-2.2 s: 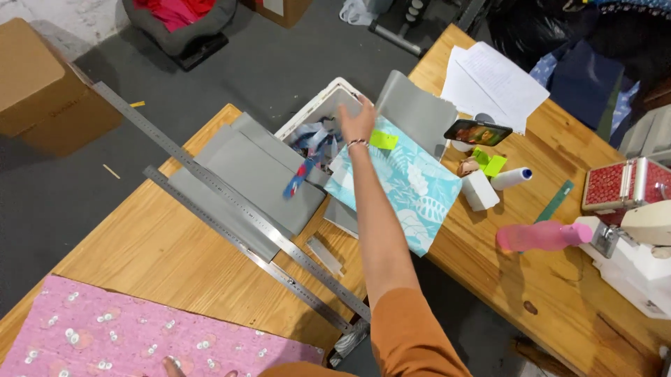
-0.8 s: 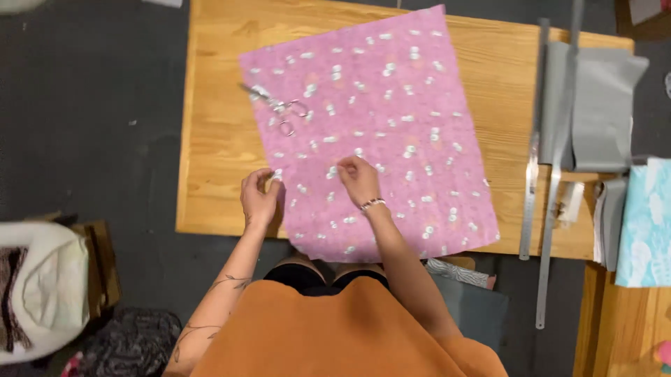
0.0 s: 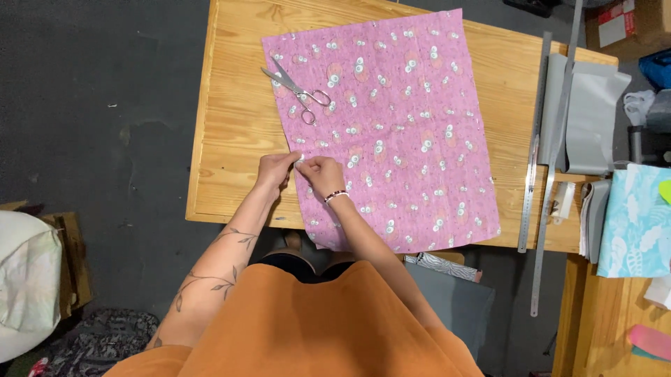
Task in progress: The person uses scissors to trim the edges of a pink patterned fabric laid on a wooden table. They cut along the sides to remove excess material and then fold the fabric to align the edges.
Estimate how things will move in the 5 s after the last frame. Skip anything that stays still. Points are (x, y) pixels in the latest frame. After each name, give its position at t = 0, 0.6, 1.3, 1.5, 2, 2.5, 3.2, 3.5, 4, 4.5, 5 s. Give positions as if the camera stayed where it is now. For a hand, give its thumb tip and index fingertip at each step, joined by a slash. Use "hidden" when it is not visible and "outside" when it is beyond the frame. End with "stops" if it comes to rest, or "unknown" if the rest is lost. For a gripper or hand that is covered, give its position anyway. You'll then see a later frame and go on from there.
pink patterned fabric: (383, 134) (378, 135) (356, 141) (355, 142) (352, 125) (352, 125) (352, 125) (352, 125) (352, 125) (352, 125) (375, 134)
metal scissors: (298, 93) (298, 93) (389, 114) (432, 106) (498, 113) stops
left hand: (300, 152)/(298, 156) (294, 152)/(290, 155) (277, 148)/(274, 148) (275, 151)/(273, 152) (280, 146)/(271, 140) (436, 110)/(432, 108) (429, 113)/(428, 113) (432, 114)/(430, 114) (449, 112)/(445, 111) (385, 91)/(382, 88) (264, 43)/(261, 48)
right hand: (299, 165)/(303, 167) (315, 128)/(315, 127) (400, 124)/(402, 124) (445, 116)/(448, 120) (504, 120)/(502, 122) (429, 122)/(429, 119) (478, 95)/(479, 95) (584, 119)/(586, 119) (582, 116)/(591, 108) (442, 55)/(442, 48) (320, 57)/(318, 54)

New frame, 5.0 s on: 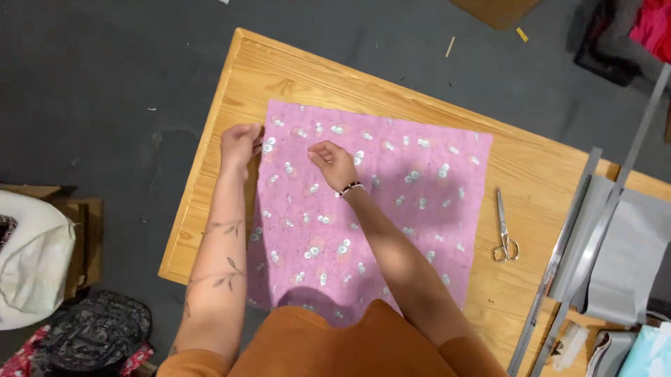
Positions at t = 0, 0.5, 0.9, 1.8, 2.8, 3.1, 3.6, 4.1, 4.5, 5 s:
pink patterned fabric: (369, 220) (363, 220) (361, 224) (355, 225) (356, 220) (359, 219) (366, 223) (377, 223) (386, 227) (391, 232)
left hand: (259, 127)/(257, 130) (270, 126)/(268, 127) (270, 149)/(269, 144) (298, 113)/(296, 105) (382, 131)/(385, 128) (384, 135)/(388, 132) (394, 137)/(397, 133) (472, 156)/(476, 154) (472, 159)/(477, 160) (480, 152)/(481, 149)
right hand: (311, 153)/(311, 149) (281, 158)/(283, 152) (258, 168)/(267, 167) (304, 114)/(309, 112) (396, 126)/(398, 125) (393, 128)/(397, 126) (430, 146)/(429, 143) (487, 153)/(488, 154) (483, 152)/(483, 152) (504, 174)/(503, 175)

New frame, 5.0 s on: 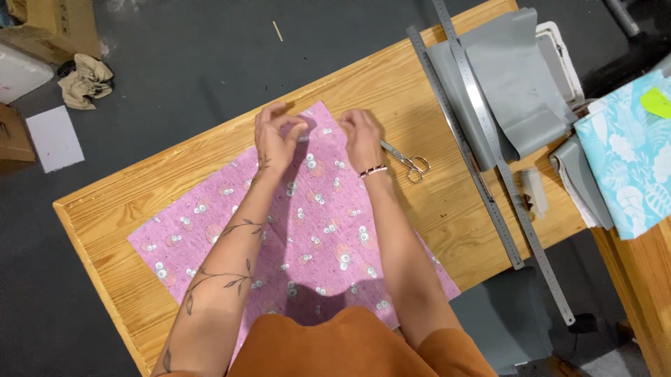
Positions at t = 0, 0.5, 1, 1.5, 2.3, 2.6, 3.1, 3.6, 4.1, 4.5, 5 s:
pink patterned fabric: (294, 251) (294, 251) (294, 251) (292, 246) (285, 253) (282, 247) (276, 242) (276, 242) (272, 249) (267, 250) (277, 270)
left hand: (305, 124)/(303, 122) (344, 156)/(338, 151) (330, 186)/(330, 184) (330, 178)/(330, 178) (369, 245)/(365, 242) (352, 243)/(348, 243) (393, 238)/(390, 235) (398, 263)/(395, 263) (394, 275)/(389, 274) (379, 260)/(373, 259) (406, 249)/(400, 245)
right hand: (339, 123)/(340, 124) (348, 157)/(347, 158) (353, 179)/(356, 171) (349, 159)/(358, 155) (399, 220)/(405, 210) (406, 230)/(410, 220) (404, 245)/(422, 237) (439, 257)/(441, 250) (421, 238)/(423, 235) (411, 230)/(415, 225) (414, 258)/(413, 251)

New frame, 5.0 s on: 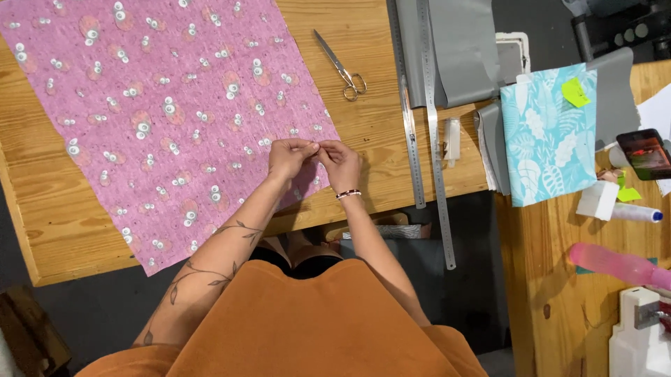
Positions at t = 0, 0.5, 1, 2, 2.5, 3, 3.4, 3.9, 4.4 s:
pink patterned fabric: (173, 107) (176, 88) (115, 125) (103, 125) (114, 116) (107, 115) (120, 115) (120, 115) (133, 118)
left hand: (317, 145)/(313, 142) (288, 158)/(281, 156) (244, 150)/(242, 147) (262, 127)/(264, 121) (271, 99)/(267, 97) (264, 144)/(263, 141) (278, 133)/(277, 130) (280, 151)/(281, 147) (280, 180)/(280, 174)
right hand: (321, 151)/(320, 142) (336, 182)/(339, 180) (305, 120)/(304, 124) (278, 69)/(286, 68) (278, 126)/(285, 121) (278, 134)/(289, 127) (273, 141)/(293, 134) (295, 187)/(301, 175) (292, 208)/(300, 201)

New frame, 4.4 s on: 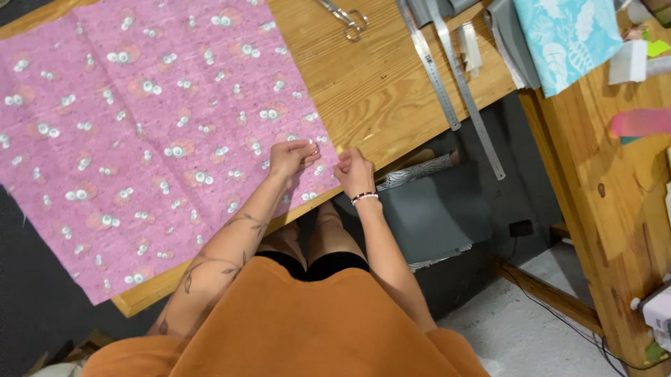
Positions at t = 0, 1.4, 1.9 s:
left hand: (316, 147)/(313, 141) (268, 178)/(253, 164) (299, 149)/(296, 143)
right hand: (335, 170)/(340, 161) (278, 174)/(283, 163) (302, 159)/(303, 146)

